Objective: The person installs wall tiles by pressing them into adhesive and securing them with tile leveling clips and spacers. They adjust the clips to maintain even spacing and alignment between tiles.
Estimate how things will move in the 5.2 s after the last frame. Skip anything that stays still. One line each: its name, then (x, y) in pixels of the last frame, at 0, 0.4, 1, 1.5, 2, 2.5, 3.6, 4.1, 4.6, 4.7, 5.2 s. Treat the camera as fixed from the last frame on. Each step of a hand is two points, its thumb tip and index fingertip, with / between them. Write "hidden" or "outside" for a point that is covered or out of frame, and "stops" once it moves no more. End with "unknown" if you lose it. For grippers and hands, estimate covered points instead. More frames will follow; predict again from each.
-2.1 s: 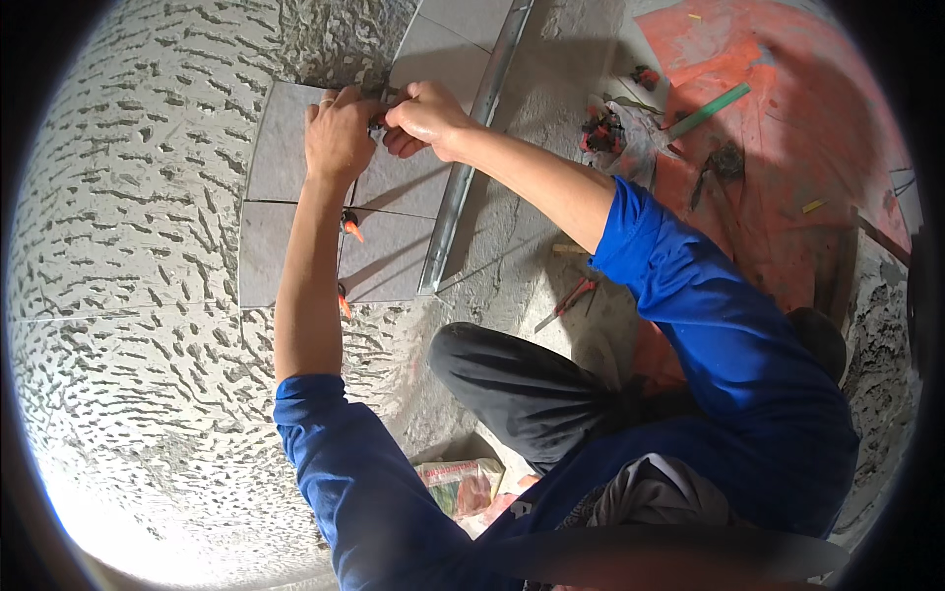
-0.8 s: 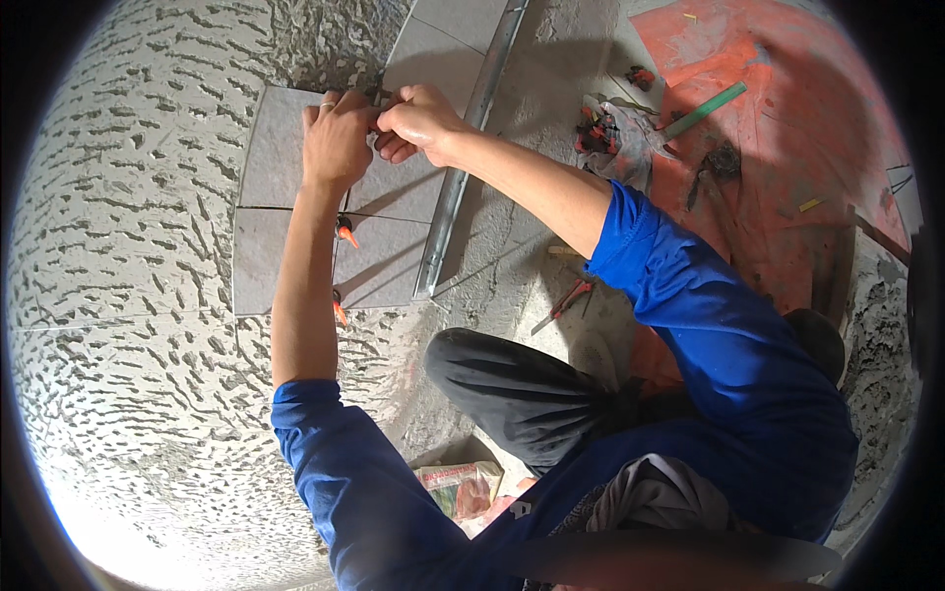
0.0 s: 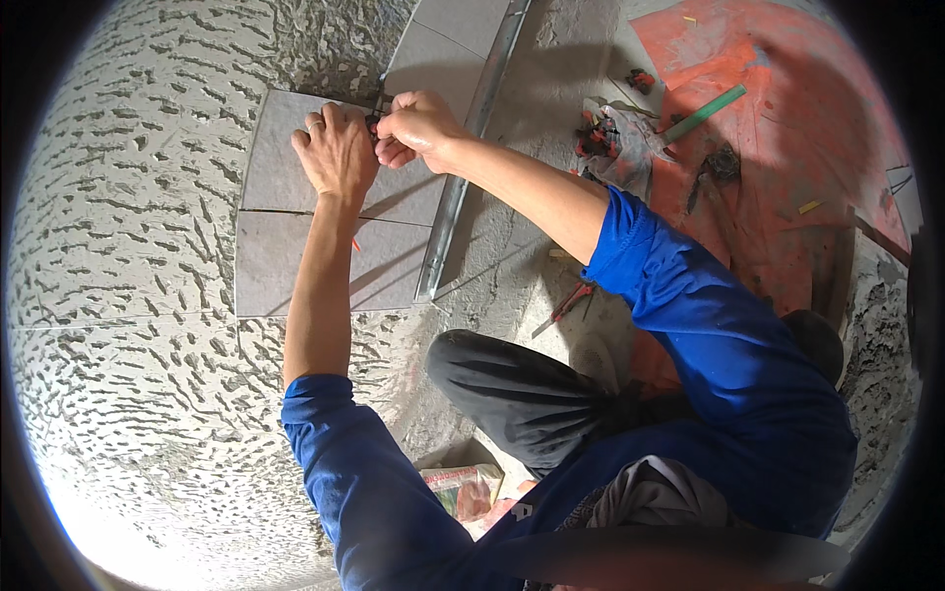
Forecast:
black and orange tile leveling clip: (374, 124) (374, 124) (371, 127) (375, 128) (374, 128) (370, 128) (395, 132) (403, 161) (411, 130) (408, 126) (389, 128)
left hand: (361, 135)/(350, 125) (367, 136)/(361, 121) (354, 121)/(376, 108) (365, 130)/(357, 112) (369, 132)/(365, 119) (352, 125)/(372, 117) (380, 162)/(370, 110) (400, 180)/(396, 148) (365, 161)/(352, 117) (334, 154)/(328, 124) (330, 168)/(327, 134)
right hand: (381, 128)/(384, 128) (378, 127)/(381, 128) (382, 124)/(378, 126) (379, 123)/(381, 125) (378, 123)/(380, 125) (378, 122)/(379, 124) (418, 136)/(412, 132) (425, 168)/(425, 154) (432, 133)/(436, 145) (426, 126)/(430, 137) (405, 126)/(410, 138)

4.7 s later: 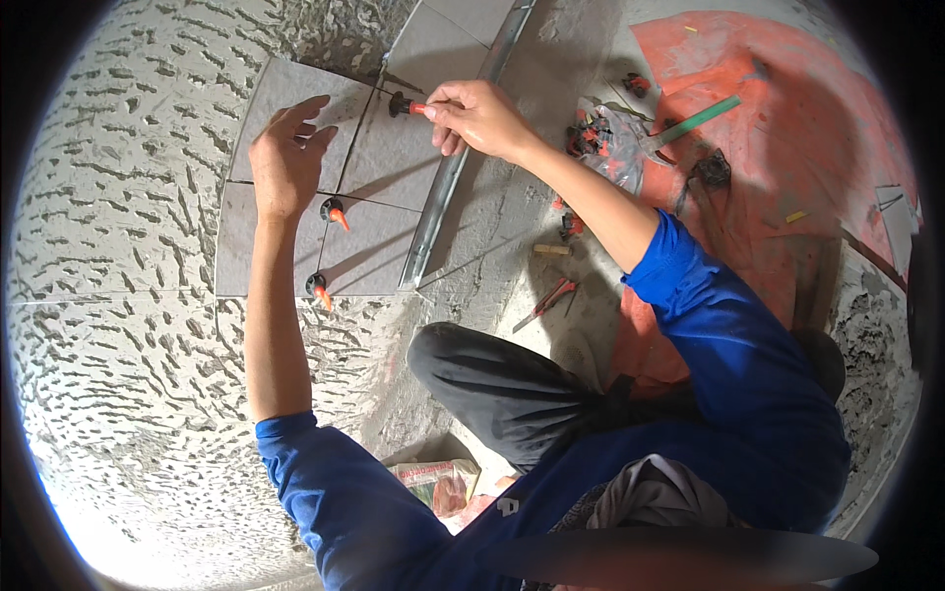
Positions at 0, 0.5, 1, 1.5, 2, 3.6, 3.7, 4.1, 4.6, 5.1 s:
black and orange tile leveling clip: (408, 106) (386, 109) (403, 102) (383, 106) (378, 103) (593, 261) (594, 254) hidden hidden hidden
yellow wedge spacer: (796, 216) (796, 216) (796, 216) (796, 216) (796, 216) (796, 216) (796, 216) (796, 216) (789, 220) (686, 113)
left hand: (329, 130)/(326, 98) (323, 145)/(323, 109) (331, 150)/(328, 105) (342, 158)/(331, 103) (339, 155)/(330, 107) unknown
right hand: (426, 108)/(429, 119) (404, 107)/(407, 120) (421, 101)/(423, 112) (396, 104)/(404, 117) (393, 100)/(396, 112) (598, 257)/(602, 260) (602, 255)/(605, 258) (606, 232)/(606, 229) (790, 215)/(792, 207) (697, 125)/(694, 117)

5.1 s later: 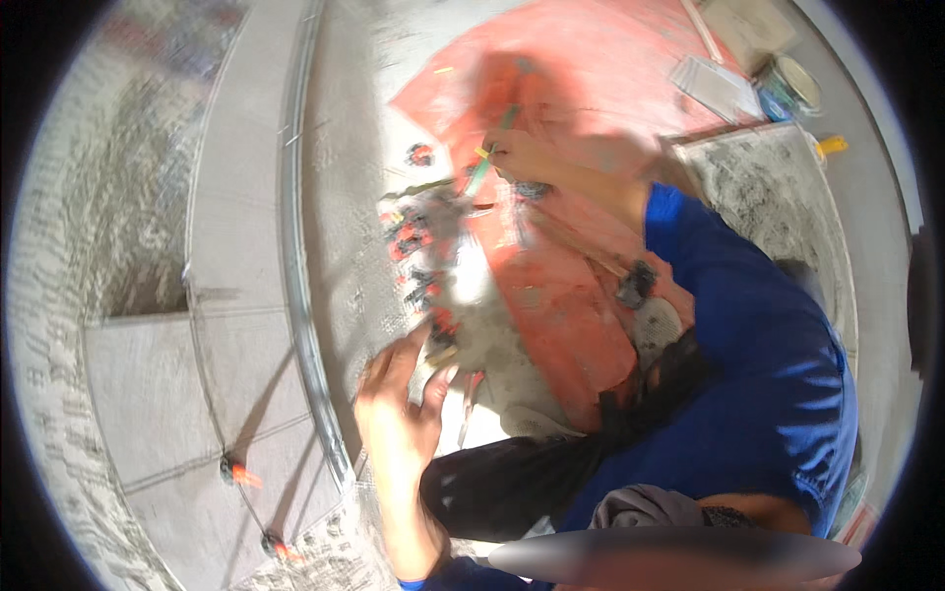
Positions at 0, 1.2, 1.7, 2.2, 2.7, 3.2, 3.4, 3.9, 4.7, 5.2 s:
yellow wedge spacer: (483, 152) (320, 411) (301, 440) (295, 349) (412, 232) (463, 294) (463, 294) (463, 294) hidden hidden
left hand: (446, 370)/(416, 325) (353, 411)/(285, 399) (297, 463)/(268, 448) (343, 425)/(319, 412) (476, 427)/(497, 394) (481, 438)/(491, 385) (483, 400)/(495, 340) (513, 341)/(520, 319) outside outside
right hand: (496, 156)/(489, 150) (342, 406)/(332, 398) (315, 423)/(317, 423) (304, 359)/(309, 354) (427, 230)/(433, 222) (462, 274)/(468, 269) (458, 266)/(460, 262) (644, 153)/(642, 154) (745, 141)/(750, 151) (703, 8)/(705, 11)

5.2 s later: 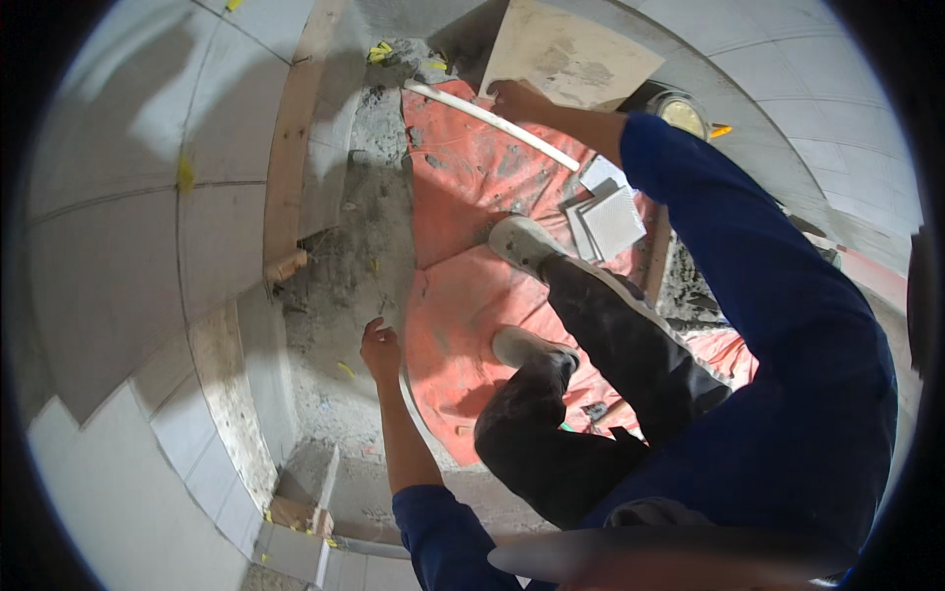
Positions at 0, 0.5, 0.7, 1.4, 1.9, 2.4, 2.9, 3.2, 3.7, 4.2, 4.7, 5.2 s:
bunch of yellow wedge spacers: (380, 53) (380, 53) (380, 53) (380, 53) (400, 54) (423, 56) (427, 58) (394, 42) hidden hidden hidden hidden
yellow wedge spacer: (345, 368) (345, 368) (345, 368) (345, 368) (345, 368) (345, 368) (345, 368) (345, 368) (345, 368) (342, 366) (383, 381) (469, 406)
left hand: (387, 331)/(379, 320) (364, 284)/(356, 277) (359, 284)/(351, 280) (355, 287)/(347, 284) (362, 326)/(350, 322) (362, 339)/(355, 338) (361, 303)/(355, 301) (368, 282)/(366, 283) (378, 268)/(374, 270) (346, 360)/(335, 365) (372, 330)/(371, 328) (448, 376)/(447, 364)
right hand: (495, 109)/(488, 97) (447, 67)/(435, 56) (443, 67)/(438, 63) (408, 52)/(401, 40) (371, 58)/(368, 49) (417, 52)/(408, 59) (400, 37)/(392, 43) (404, 35)/(406, 30) (385, 43)/(374, 37) (445, 106)/(444, 108) (459, 155)/(463, 157) (434, 350)/(450, 346)

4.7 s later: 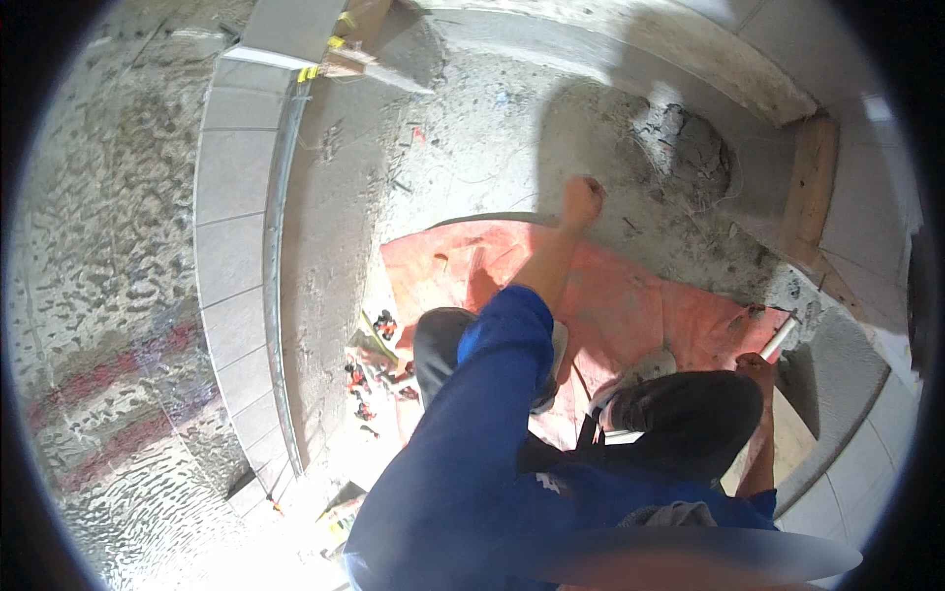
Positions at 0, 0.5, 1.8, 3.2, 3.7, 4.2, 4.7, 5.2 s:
bunch of yellow wedge spacers: hidden hidden (360, 581) (373, 425) (378, 442) (378, 442) (378, 442) hidden
yellow wedge spacer: (581, 223) (612, 391) hidden hidden hidden hidden hidden hidden
yellow wedge spacer: hidden hidden hidden hidden (377, 408) (349, 445) (320, 486) (313, 512)
left hand: (597, 195)/(597, 192) (620, 348)/(625, 343) (342, 558)/(346, 552) (389, 436)/(388, 433) (386, 414)/(384, 400) (338, 455)/(316, 442) (319, 478)/(316, 474) (308, 505)/(309, 503)
right hand: (742, 358)/(737, 357) (680, 367)/(674, 380) (354, 582)/(361, 580) (380, 427)/(380, 426) (378, 407)/(382, 400) (326, 447)/(323, 442) (322, 480)/(320, 477) (316, 508)/(314, 506)

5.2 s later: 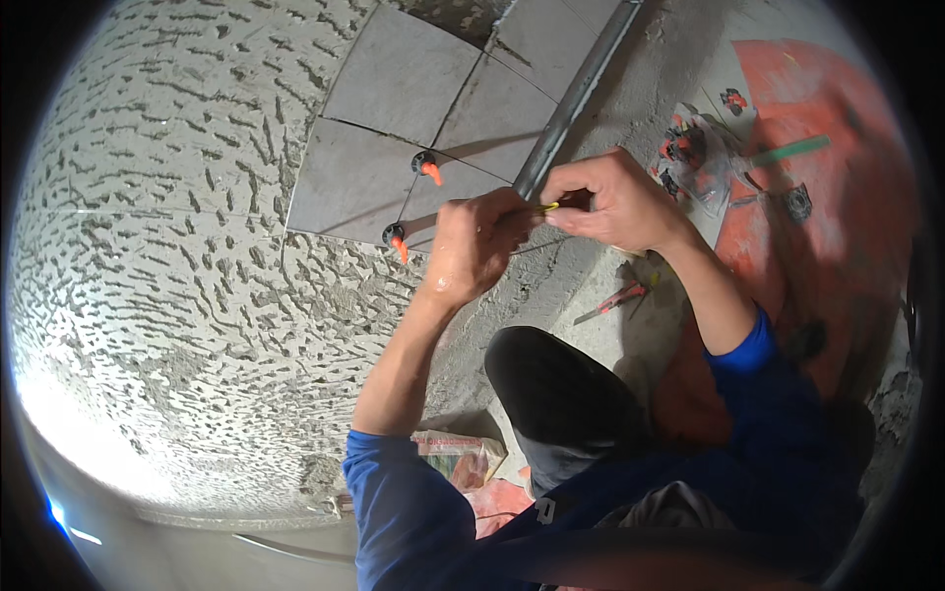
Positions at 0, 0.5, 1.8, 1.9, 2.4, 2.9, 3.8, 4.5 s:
yellow wedge spacer: (549, 207) (469, 128) hidden hidden (443, 131) stops
left hand: (522, 218)/(527, 217) (320, 93)/(303, 85) (319, 98)/(304, 95) (319, 98)/(303, 95) (297, 100)/(290, 101) (310, 114)/(302, 107) (318, 117)/(304, 106) (300, 112)/(301, 98)
right hand: (555, 215)/(554, 207) (474, 130)/(481, 140) (439, 128)/(441, 132) (436, 128)/(440, 132) (470, 92)/(471, 104) (485, 70)/(481, 48) (471, 54)/(483, 50) (507, 88)/(517, 83)

